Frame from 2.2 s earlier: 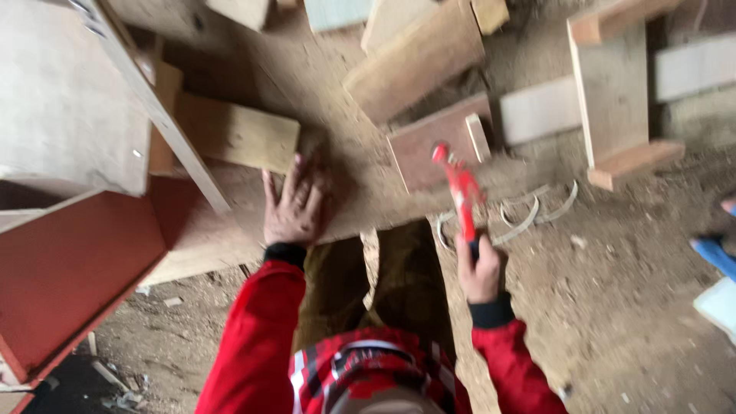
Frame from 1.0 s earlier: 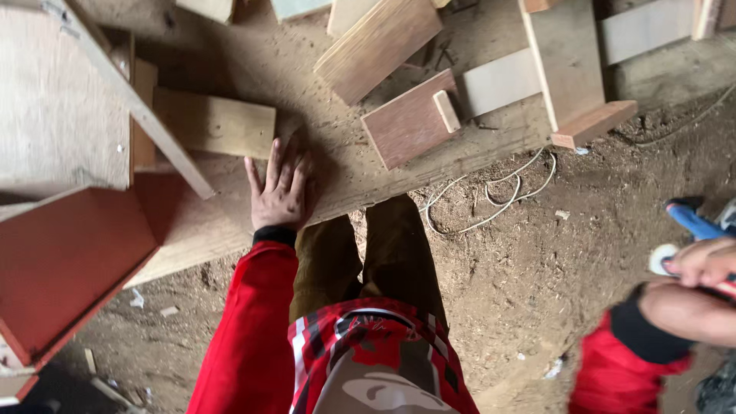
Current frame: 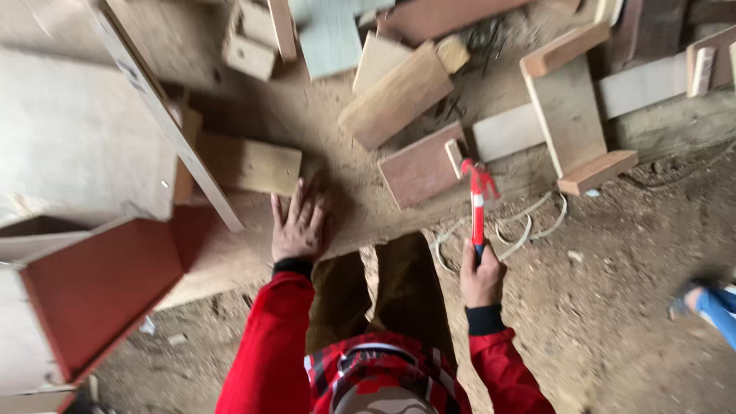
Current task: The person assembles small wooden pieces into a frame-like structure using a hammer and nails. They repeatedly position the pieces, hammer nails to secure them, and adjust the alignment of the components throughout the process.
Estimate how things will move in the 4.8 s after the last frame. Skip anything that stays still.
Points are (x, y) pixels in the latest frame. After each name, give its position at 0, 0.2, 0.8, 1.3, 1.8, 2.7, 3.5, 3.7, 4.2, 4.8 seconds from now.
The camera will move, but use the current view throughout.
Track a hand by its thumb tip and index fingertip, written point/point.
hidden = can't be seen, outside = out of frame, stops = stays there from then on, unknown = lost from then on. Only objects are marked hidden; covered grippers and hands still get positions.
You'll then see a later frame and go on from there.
red claw hammer: (478, 207) (468, 211) (462, 207) (469, 203) (422, 233) (482, 212) (544, 278) (421, 255) (494, 232) (521, 224)
left hand: (330, 219)/(324, 196) (326, 223)/(318, 199) (320, 227)/(310, 192) (316, 223)/(306, 192) (317, 218)/(310, 187) stops
right hand: (468, 241)/(470, 248) (457, 241)/(461, 246) (457, 243)/(465, 244) (467, 238)/(472, 248) (444, 255)/(450, 264) (483, 258)/(487, 264) (486, 262)/(481, 268) (439, 279)/(450, 288) (482, 262)/(478, 269) (498, 255)/(491, 270)

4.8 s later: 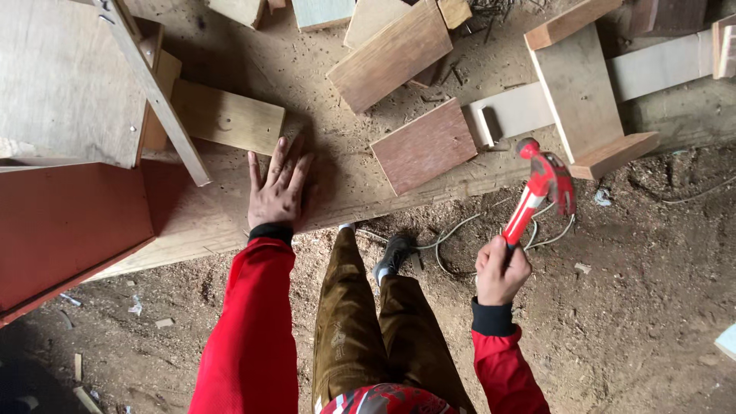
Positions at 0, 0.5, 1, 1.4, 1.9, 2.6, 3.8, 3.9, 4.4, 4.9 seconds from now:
red claw hammer: (527, 207) (475, 193) (482, 191) (498, 196) (548, 218) (477, 226) (426, 200) (432, 172) (413, 153) (317, 153)
short flat wooden strip: outside outside outside outside outside outside outside outside outside (694, 115)
left hand: (317, 185)/(309, 152) (319, 187)/(312, 154) (318, 183)/(313, 153) (313, 187)/(314, 158) (317, 187)/(312, 157) (317, 192)/(319, 162) (304, 195)/(295, 160) (299, 201)/(290, 165) (265, 216)/(260, 183) (353, 212)/(352, 182)
right hand: (499, 238)/(490, 253) (466, 230)/(462, 241) (492, 226)/(495, 247) (498, 232)/(494, 249) (503, 234)/(497, 242) (474, 259)/(483, 255) (430, 235)/(433, 246) (429, 220)/(435, 231) (421, 183)/(430, 184) (550, 182)/(611, 150)

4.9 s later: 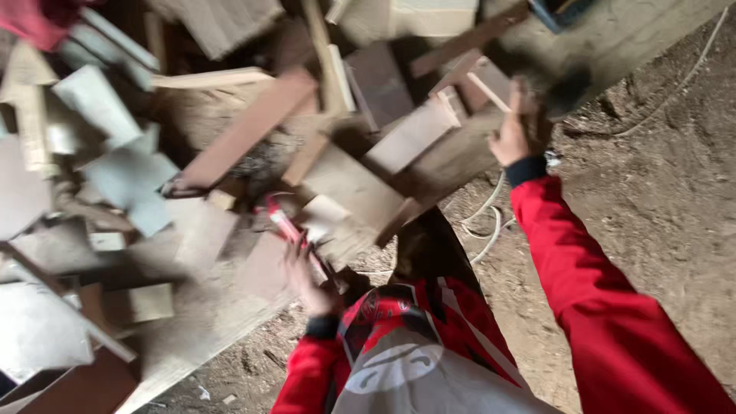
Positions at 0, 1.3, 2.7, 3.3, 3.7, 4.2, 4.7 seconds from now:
red claw hammer: (291, 233) (313, 284) (313, 284) (431, 200) (447, 210) (442, 214) (429, 226)
short flat wooden strip: (492, 84) (514, 144) (648, 180) stops
left hand: (335, 265)/(321, 245) (419, 230)/(414, 193) (338, 280)/(330, 274) (356, 244)/(347, 235) (339, 254)/(326, 248) (299, 331)/(298, 312) (274, 313)/(285, 308)
right hand: (490, 137)/(517, 87) (524, 147)/(517, 141) (478, 207)/(473, 199) (445, 207)/(441, 194) (457, 205)/(464, 203) (452, 200)/(462, 201) (450, 201)/(458, 203)

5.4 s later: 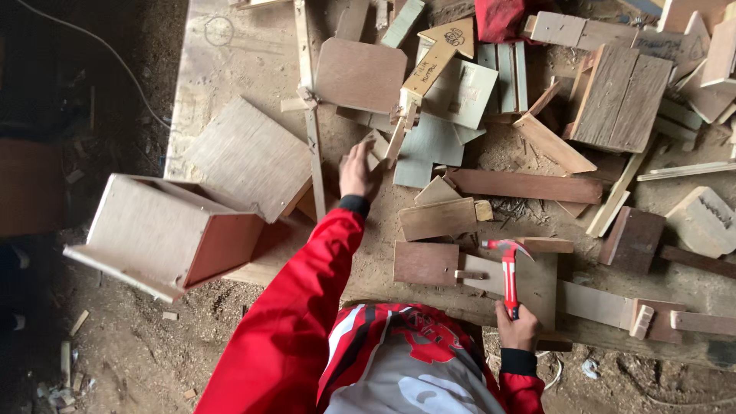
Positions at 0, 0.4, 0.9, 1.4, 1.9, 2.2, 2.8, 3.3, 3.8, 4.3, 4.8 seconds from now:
red claw hammer: (509, 279) (508, 276) (488, 265) (490, 242) (687, 320) (687, 320) (687, 320) (687, 320) (645, 376) (466, 311) (459, 305)
wooden panel with two end battens: (538, 287) (538, 287) (538, 287) (538, 287) (538, 287) (538, 287) (538, 287) (538, 287) (538, 287) (538, 287) (509, 321)
yellowish wooden arrow sign with handle: (423, 78) (412, 97) (340, 185) (363, 178) (639, 292) (651, 360) outside outside (638, 325) outside (728, 328)
left hand: (385, 163)/(371, 143) (396, 157)/(390, 165) (323, 214)/(344, 234) (348, 223)/(363, 239) (532, 317)/(532, 296) (528, 345)/(541, 317) (375, 319)/(372, 313) (376, 355)/(373, 349) (453, 324)/(430, 302) (360, 302)/(351, 292) (354, 320)/(346, 316)
right hand: (497, 302)/(504, 310) (498, 299)/(504, 306) (480, 284)/(486, 292) (472, 266)/(484, 260) (482, 325)/(486, 312) (556, 360)/(554, 361) outside/(653, 413) (734, 408)/(701, 402) (636, 370)/(624, 372) (688, 379)/(670, 376) (621, 362)/(645, 364)

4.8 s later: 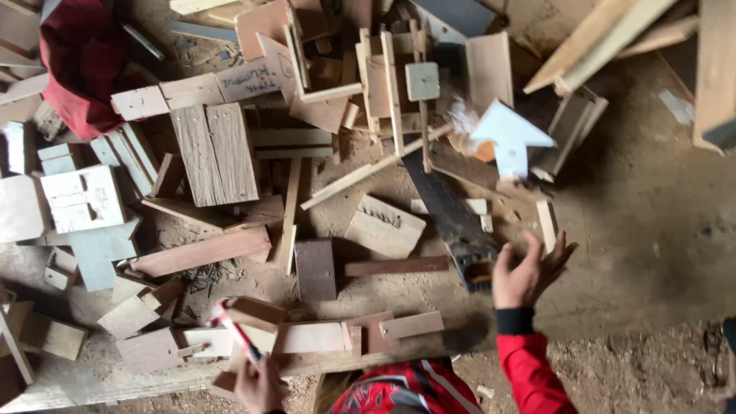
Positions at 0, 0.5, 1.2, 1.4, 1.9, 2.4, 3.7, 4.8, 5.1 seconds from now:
red claw hammer: (241, 337) (271, 351) (277, 347) (286, 339) (309, 310) (400, 259) stops
wooden panel with two end battens: (251, 345) (262, 368) (274, 371) (283, 362) (310, 326) (413, 267) stops
slatted wooden assembly with green square: (403, 92) (405, 96) (458, 71) (489, 95) (431, 151) (410, 166) (273, 339) stops
pale wooden arrow sign with handwriting: (207, 90) (207, 90) (207, 90) (207, 90) (207, 90) (207, 90) (165, 144) (148, 352) (201, 339)
left hand: (266, 358)/(263, 356) (305, 369)/(288, 367) (317, 350)/(306, 344) (325, 341)/(314, 331) (352, 334)/(329, 315) (307, 352)/(293, 347) (347, 343)/(309, 330) (218, 349)/(145, 337) (272, 331)/(253, 335)
right hand: (512, 248)/(529, 238) (433, 170)/(447, 158) (530, 63)/(546, 87) (560, 45)/(576, 72) (499, 66)/(507, 89) (484, 149)/(485, 160) (263, 122)/(223, 90) (280, 201)/(231, 215) (302, 222)/(258, 224)

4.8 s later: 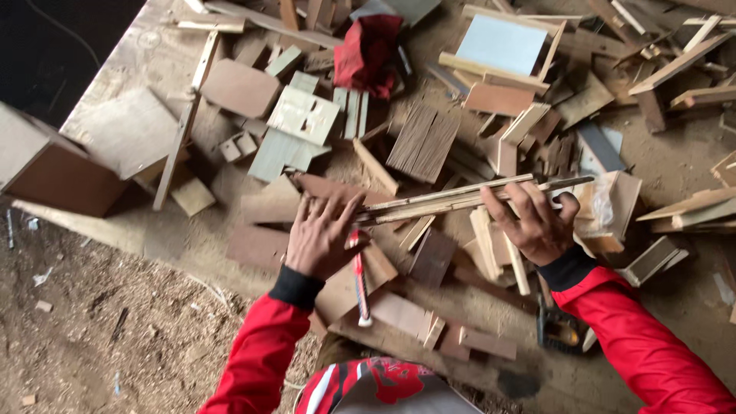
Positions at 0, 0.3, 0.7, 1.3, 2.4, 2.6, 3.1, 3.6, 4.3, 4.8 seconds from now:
pale wooden arrow sign with handwriting: (449, 200) (431, 224) (348, 253) (287, 266) (295, 280) (290, 277) (279, 271) (268, 272) (273, 270) (260, 267)
left hand: (369, 245)/(355, 197) (371, 273)/(352, 265) (349, 321)/(354, 329) (313, 301)/(326, 297) (317, 305)/(321, 275) (312, 298)/(316, 270) (318, 305)/(325, 271) (317, 289)/(328, 277) (312, 295)/(326, 273) (307, 291)/(317, 271)
right hand: (503, 205)/(486, 187) (493, 227)/(488, 204) (396, 350)/(397, 331) (358, 325)/(358, 312) (366, 302)/(371, 291) (357, 303)/(365, 285) (350, 303)/(353, 291) (345, 299)/(348, 290) (341, 306)/(346, 291) (408, 271)/(411, 264)

